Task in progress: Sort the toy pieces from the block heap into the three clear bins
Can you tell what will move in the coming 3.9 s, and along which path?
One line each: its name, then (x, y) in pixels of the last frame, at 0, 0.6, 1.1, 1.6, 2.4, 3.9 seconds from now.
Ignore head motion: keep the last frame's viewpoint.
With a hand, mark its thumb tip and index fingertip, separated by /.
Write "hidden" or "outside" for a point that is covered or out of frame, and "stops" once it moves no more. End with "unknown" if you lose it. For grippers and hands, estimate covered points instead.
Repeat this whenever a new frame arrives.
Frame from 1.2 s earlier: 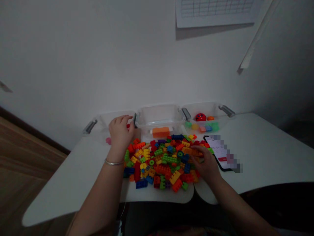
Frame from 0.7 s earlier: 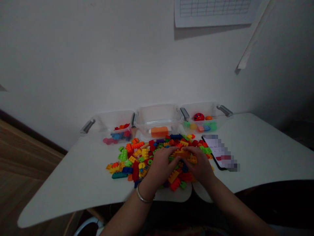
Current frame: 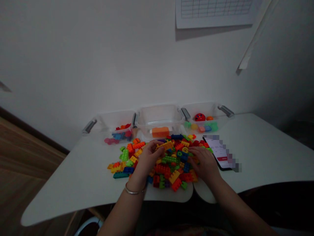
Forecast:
long orange-yellow building block: (166, 146) (125, 121) hidden hidden hidden (122, 127)
left hand: (166, 147)/(163, 145) (124, 123)/(123, 118) (121, 123)/(124, 122) (126, 121)/(124, 126) (134, 132)/(134, 126) (150, 151)/(151, 146)
right hand: (190, 156)/(188, 152) (190, 156)/(189, 151) (191, 156)/(189, 151) (192, 156)/(189, 151) (212, 156)/(213, 151) (215, 160)/(223, 158)

